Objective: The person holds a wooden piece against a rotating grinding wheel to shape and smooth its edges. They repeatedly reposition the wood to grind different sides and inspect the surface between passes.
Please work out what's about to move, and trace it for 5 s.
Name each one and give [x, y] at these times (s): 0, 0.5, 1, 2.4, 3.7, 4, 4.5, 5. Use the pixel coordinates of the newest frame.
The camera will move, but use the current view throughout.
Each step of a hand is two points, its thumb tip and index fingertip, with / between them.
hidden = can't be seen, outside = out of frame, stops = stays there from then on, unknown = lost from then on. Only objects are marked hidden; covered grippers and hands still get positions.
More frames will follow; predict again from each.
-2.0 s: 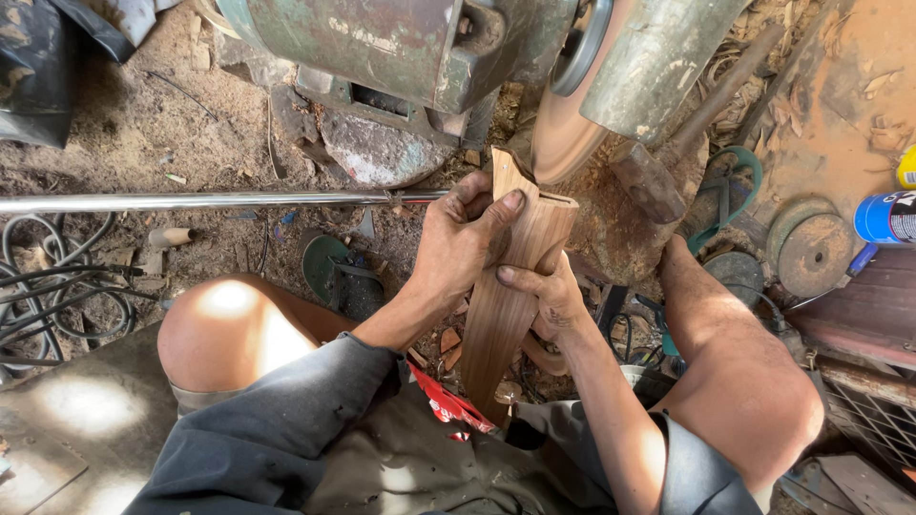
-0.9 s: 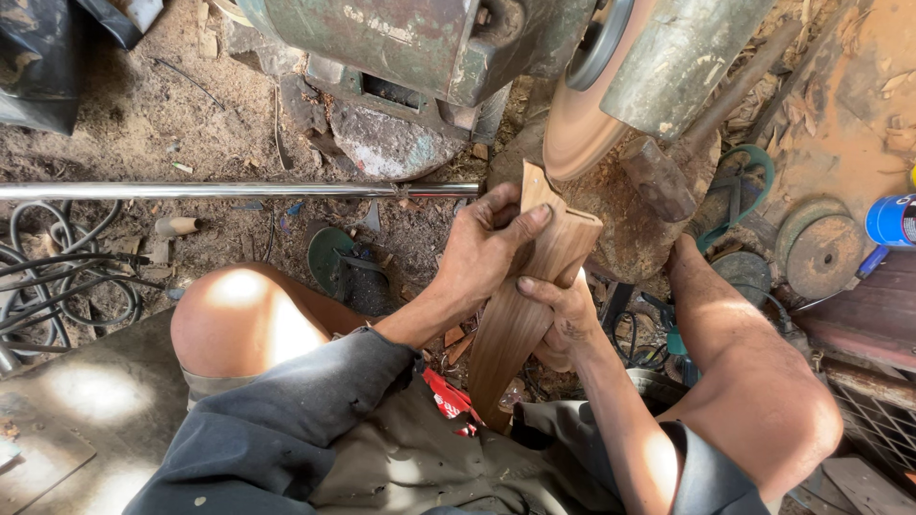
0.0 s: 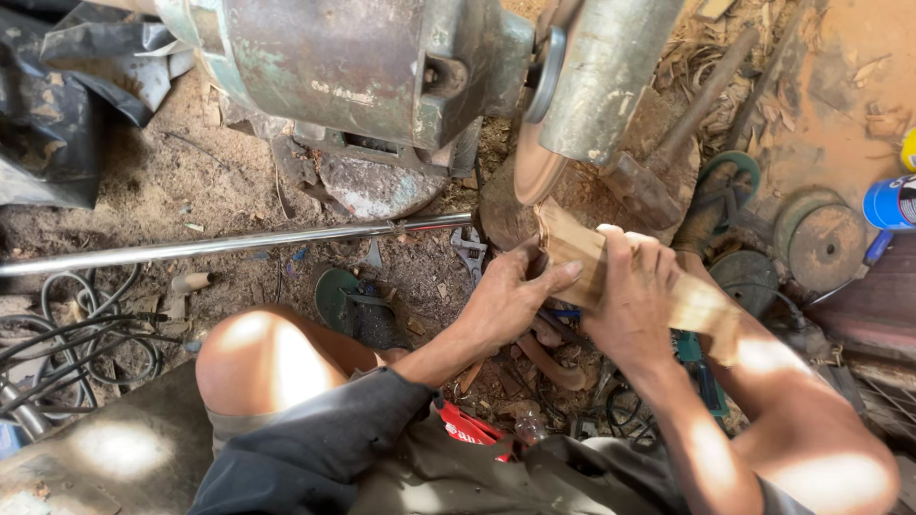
carved wooden knife sheath: [637, 283] [702, 225] [686, 260] [573, 305] [506, 297] [501, 296] [498, 298] [489, 300]
left hand: [574, 269]/[562, 249] [593, 237]/[592, 226] [581, 246]/[582, 233] [599, 341]/[568, 268] [529, 239]/[533, 252] [524, 240]/[522, 253] [522, 241]/[524, 254] [515, 248]/[516, 264]
right hand: [597, 292]/[609, 223] [642, 257]/[622, 182] [632, 274]/[616, 203] [562, 345]/[600, 298] [570, 200]/[564, 174] [565, 201]/[560, 176] [559, 206]/[556, 180] [555, 214]/[551, 189]

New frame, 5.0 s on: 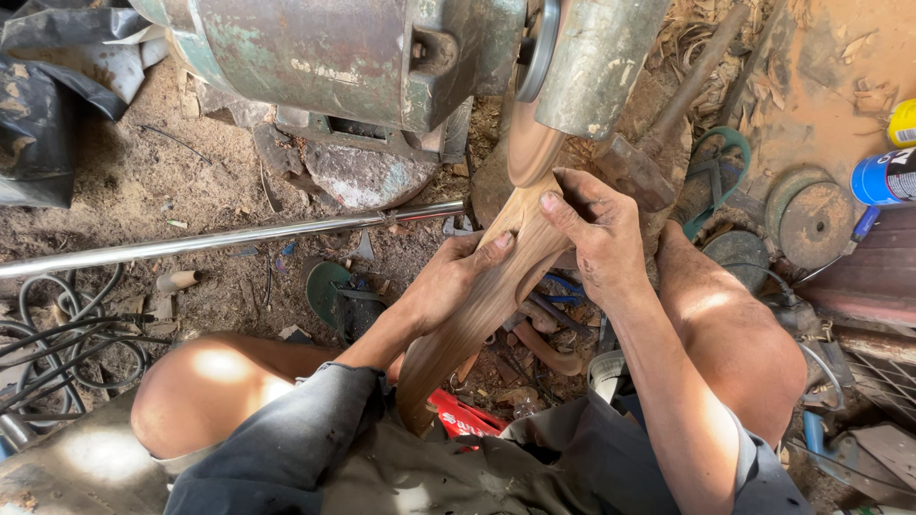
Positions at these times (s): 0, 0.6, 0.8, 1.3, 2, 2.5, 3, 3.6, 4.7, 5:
carved wooden knife sheath: [482, 293] [471, 303] [468, 304] [464, 309] [489, 297] [489, 294] [482, 298] [468, 306] [559, 282] [408, 287]
left hand: [507, 238]/[508, 254] [498, 245]/[502, 265] [495, 247]/[500, 269] [497, 271]/[495, 274] [515, 246]/[511, 258] [517, 235]/[515, 252] [508, 242]/[508, 262] [497, 249]/[502, 256] [432, 309]/[440, 263] [373, 276]/[401, 247]
right hand: [547, 201]/[542, 174] [540, 210]/[533, 188] [535, 216]/[531, 190] [537, 236]/[528, 212] [558, 203]/[548, 177] [558, 195]/[552, 167] [549, 204]/[544, 175] [535, 216]/[532, 189] [695, 299]/[690, 256] [584, 372]/[569, 297]

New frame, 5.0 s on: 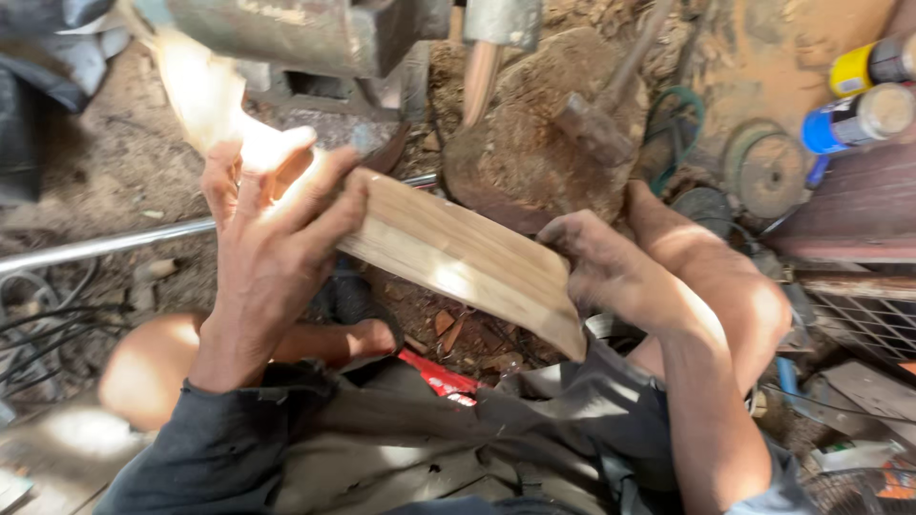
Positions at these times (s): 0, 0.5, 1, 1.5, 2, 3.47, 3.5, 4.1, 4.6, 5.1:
carved wooden knife sheath: [379, 226] [669, 101] [594, 54] [559, 57] [520, 107] [534, 70] [535, 70] [562, 102] [590, 132] [544, 226]
left hand: [347, 219]/[368, 183] [495, 294]/[494, 282] [522, 212]/[535, 222] [484, 160]/[497, 180] [480, 145]/[490, 172] [479, 172]/[495, 190] [478, 174]/[494, 192] [490, 246]/[499, 257] [513, 223]/[507, 207] [514, 249]/[548, 279]
right hand: [549, 296]/[535, 236] [637, 193]/[638, 156] [577, 100]/[592, 70] [537, 48]/[537, 27] [537, 48]/[538, 26] [509, 67]/[518, 46] [507, 69]/[517, 50] [565, 119]/[553, 113] [585, 148]/[591, 129] [677, 110]/[655, 75]

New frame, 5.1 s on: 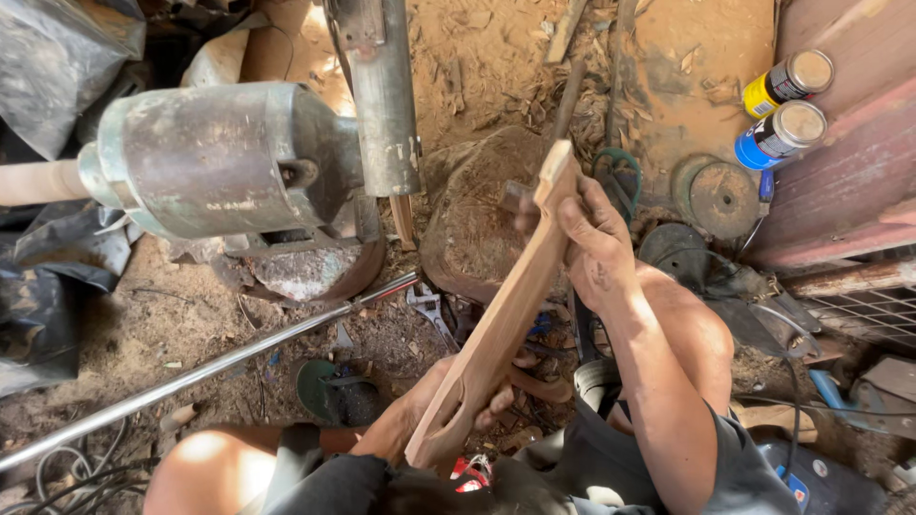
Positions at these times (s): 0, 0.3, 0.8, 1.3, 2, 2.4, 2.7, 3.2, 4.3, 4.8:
carved wooden knife sheath: [501, 318] [507, 326] [504, 328] [502, 331] [446, 360] [397, 339] [353, 347] [406, 356] [415, 360] [237, 333]
left hand: [485, 340]/[523, 361] [482, 350]/[509, 355] [517, 385]/[525, 371] [529, 379]/[534, 370] [453, 397]/[455, 379] [379, 355]/[363, 335] [355, 366]/[313, 349] [375, 349]/[372, 344] [399, 390]/[401, 373] [299, 412]/[236, 438]
right hand: [573, 206]/[557, 177] [546, 221]/[540, 205] [481, 240]/[466, 231] [448, 248]/[438, 243] [440, 242]/[432, 238] [480, 268]/[475, 247] [494, 311]/[492, 286] [505, 288]/[493, 267] [597, 302]/[545, 293] [452, 349]/[429, 373]

